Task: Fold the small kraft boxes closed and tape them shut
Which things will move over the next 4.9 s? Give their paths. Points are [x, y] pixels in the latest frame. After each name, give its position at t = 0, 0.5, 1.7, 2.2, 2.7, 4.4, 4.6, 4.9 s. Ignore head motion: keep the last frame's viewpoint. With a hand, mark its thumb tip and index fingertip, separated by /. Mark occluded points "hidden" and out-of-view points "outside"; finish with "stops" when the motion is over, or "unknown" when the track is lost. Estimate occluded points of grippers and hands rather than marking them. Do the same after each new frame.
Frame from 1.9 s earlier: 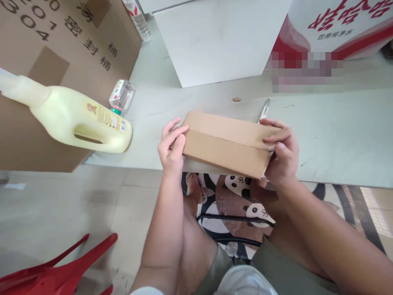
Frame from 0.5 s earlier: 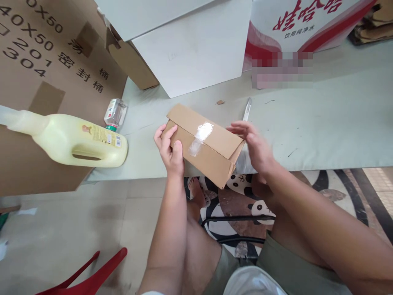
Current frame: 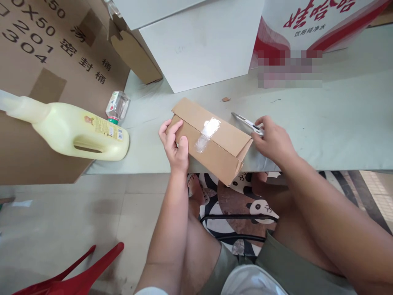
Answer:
small kraft box: [211, 140] [215, 137] [224, 134] [222, 136] [196, 138] [223, 130] [220, 134] [222, 141]
white utility knife: [249, 125] hidden [243, 158] [324, 152] [262, 122] hidden hidden hidden
left hand: [184, 136]/[182, 123] [186, 136]/[184, 123] [194, 135]/[191, 123] [185, 135]/[184, 122] [163, 130]/[164, 126] [182, 137]/[180, 134] unknown

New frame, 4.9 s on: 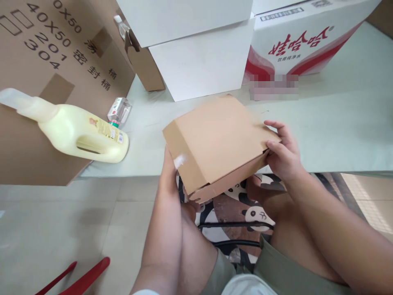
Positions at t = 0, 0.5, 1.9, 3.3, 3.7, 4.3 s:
small kraft box: [218, 146] [205, 146] [344, 29] stops
small kraft box: [144, 65] [144, 65] [144, 65] [124, 69] [177, 134] [206, 136]
right hand: [265, 141]/[262, 122] [260, 134]/[263, 121] [354, 79]/[371, 69] [131, 82]/[131, 85] [182, 127]/[185, 127] [225, 140]/[242, 110]

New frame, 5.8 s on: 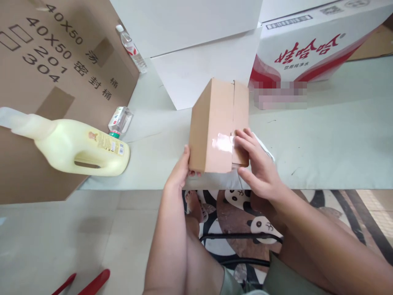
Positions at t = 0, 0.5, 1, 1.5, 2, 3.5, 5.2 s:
small kraft box: [218, 127] [216, 146] [208, 162] [209, 162] [209, 162] [209, 150] [203, 147]
white utility knife: [264, 147] [264, 147] [257, 141] [263, 145] [283, 190] hidden hidden
left hand: [187, 143]/[203, 155] [192, 146]/[187, 140] [181, 149]/[183, 139] stops
right hand: [236, 169]/[234, 137] [234, 161]/[226, 152] [251, 148]/[252, 138] [263, 142]/[255, 141] [242, 181]/[242, 182] [246, 154]/[233, 149] [256, 142]/[257, 134]

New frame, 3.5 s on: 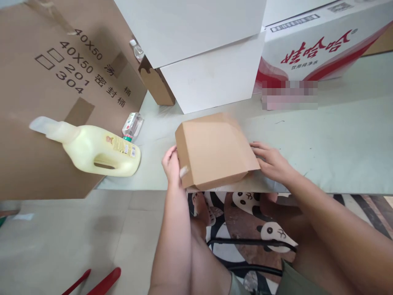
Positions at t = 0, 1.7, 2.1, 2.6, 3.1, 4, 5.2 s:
small kraft box: [215, 152] [209, 148] [211, 143] outside outside stops
small kraft box: [157, 84] [157, 84] [157, 84] [157, 84] [157, 84] [143, 89] [200, 160]
right hand: [253, 155]/[240, 151] [262, 143]/[264, 135] [267, 142]/[260, 143] unknown

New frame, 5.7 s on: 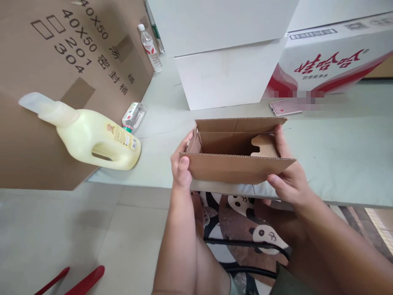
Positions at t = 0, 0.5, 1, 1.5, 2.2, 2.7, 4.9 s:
small kraft box: [236, 153] [235, 153] [240, 156] [237, 153] [239, 152] [224, 142] [229, 162]
left hand: [184, 156]/[193, 135] [182, 159]/[193, 136] [192, 152]/[206, 144] [196, 147]/[206, 144] [203, 153]/[190, 125] [178, 148]/[185, 136] [204, 146]/[201, 135]
right hand: [263, 176]/[252, 161] [260, 182]/[255, 155] [275, 166]/[270, 140] [267, 164]/[265, 143] [271, 158]/[286, 125] [275, 149]/[264, 135] [314, 202]/[295, 206]

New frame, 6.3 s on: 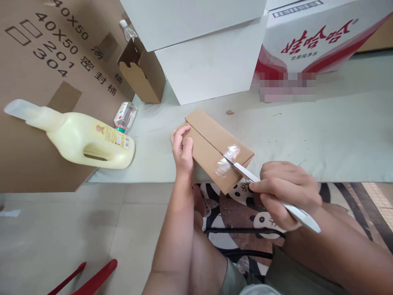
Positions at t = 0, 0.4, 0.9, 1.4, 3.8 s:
small kraft box: [217, 150] [209, 151] [204, 141] [215, 132] hidden
white utility knife: [273, 193] [322, 164] [250, 133] stops
left hand: [189, 137]/[190, 129] [178, 139]/[178, 130] [174, 138]/[173, 133] [179, 141]/[179, 138] [196, 148]/[202, 138]
right hand: [265, 191]/[256, 203] [320, 168]/[296, 165] [244, 154]/[240, 145] [244, 156]/[242, 145] unknown

